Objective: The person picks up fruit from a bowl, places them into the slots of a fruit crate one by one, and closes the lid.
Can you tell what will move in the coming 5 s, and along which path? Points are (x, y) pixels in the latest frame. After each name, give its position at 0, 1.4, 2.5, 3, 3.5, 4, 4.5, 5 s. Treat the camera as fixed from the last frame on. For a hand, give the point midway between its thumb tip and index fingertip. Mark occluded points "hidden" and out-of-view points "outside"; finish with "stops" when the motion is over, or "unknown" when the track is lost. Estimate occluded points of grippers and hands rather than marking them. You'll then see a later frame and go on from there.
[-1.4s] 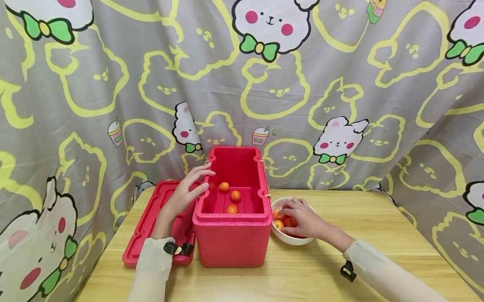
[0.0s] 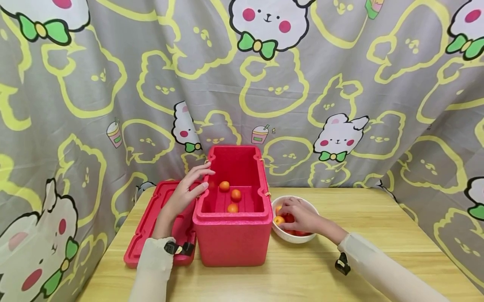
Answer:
yellow-orange small fruit: (279, 221) (281, 193) (276, 162) (261, 164) (248, 174) (239, 182) hidden hidden
right hand: (279, 224) (284, 196) (278, 166) (263, 167) (250, 176) (242, 184) stops

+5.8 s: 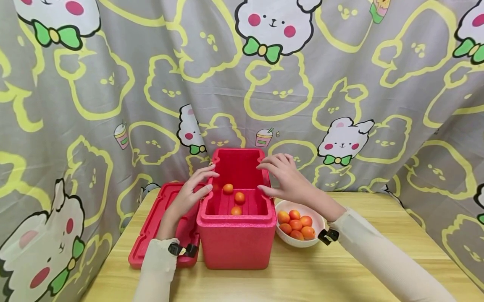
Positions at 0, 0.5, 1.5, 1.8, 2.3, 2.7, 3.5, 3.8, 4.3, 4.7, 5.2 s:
red-orange small fruit: (285, 227) (285, 227) (285, 227) (285, 227) (284, 225) (284, 223) (283, 216) (284, 209) (287, 190) (287, 175) (276, 166)
right hand: (259, 179) (279, 185) (286, 226) (285, 228) (283, 226) (282, 225) (280, 220) (282, 213) (285, 193) (287, 177) (275, 168)

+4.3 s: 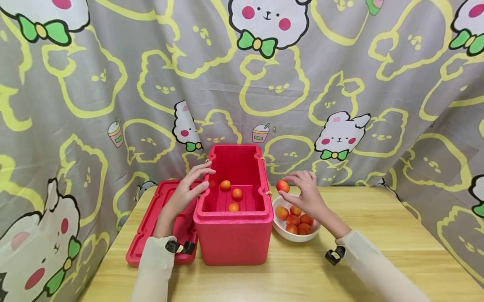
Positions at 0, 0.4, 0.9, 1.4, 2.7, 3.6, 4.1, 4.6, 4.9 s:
red-orange small fruit: (283, 186) (283, 171) (272, 162) (255, 168) (241, 183) hidden hidden hidden hidden
right hand: (282, 189) (283, 173) (272, 164) (253, 169) (240, 187) (252, 173) (268, 168) (284, 173) (288, 181)

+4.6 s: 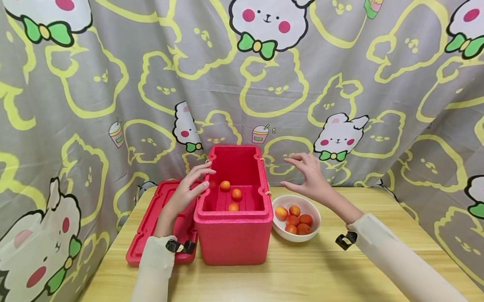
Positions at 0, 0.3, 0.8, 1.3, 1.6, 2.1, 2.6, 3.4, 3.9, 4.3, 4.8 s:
orange and yellow small fruit: (281, 213) (281, 213) (281, 213) (281, 213) (281, 213) (280, 213) (279, 213) (279, 209) (283, 192) (284, 177) (272, 165)
right hand: (283, 174) (287, 182) (286, 199) (283, 211) (281, 214) (280, 216) (281, 217) (279, 214) (285, 196) (286, 181) (275, 168)

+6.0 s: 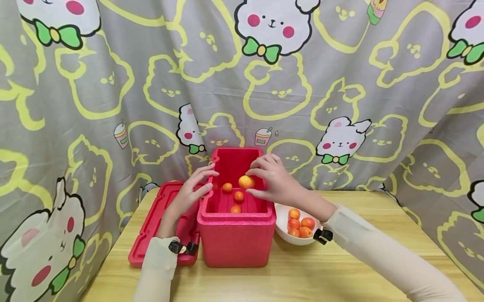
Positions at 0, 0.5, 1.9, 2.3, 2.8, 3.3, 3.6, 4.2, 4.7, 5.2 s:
red-orange small fruit: (293, 223) (293, 223) (293, 223) (293, 223) (293, 223) (292, 222) (288, 221) (282, 218) (283, 217) (283, 207)
right hand: (247, 186) (246, 190) (267, 173) (291, 180) (295, 210) (294, 223) (290, 224) (282, 223) (280, 222) (281, 212)

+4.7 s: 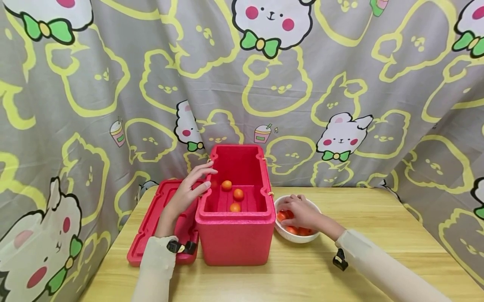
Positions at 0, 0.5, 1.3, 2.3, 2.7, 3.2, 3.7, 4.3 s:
red-orange small fruit: (282, 216) (282, 206) (288, 172) (258, 162) (243, 172) (236, 179) (239, 197) (239, 197)
right hand: (280, 220) (281, 210) (287, 173) (258, 162) (244, 173) (239, 181) (237, 183) (244, 176)

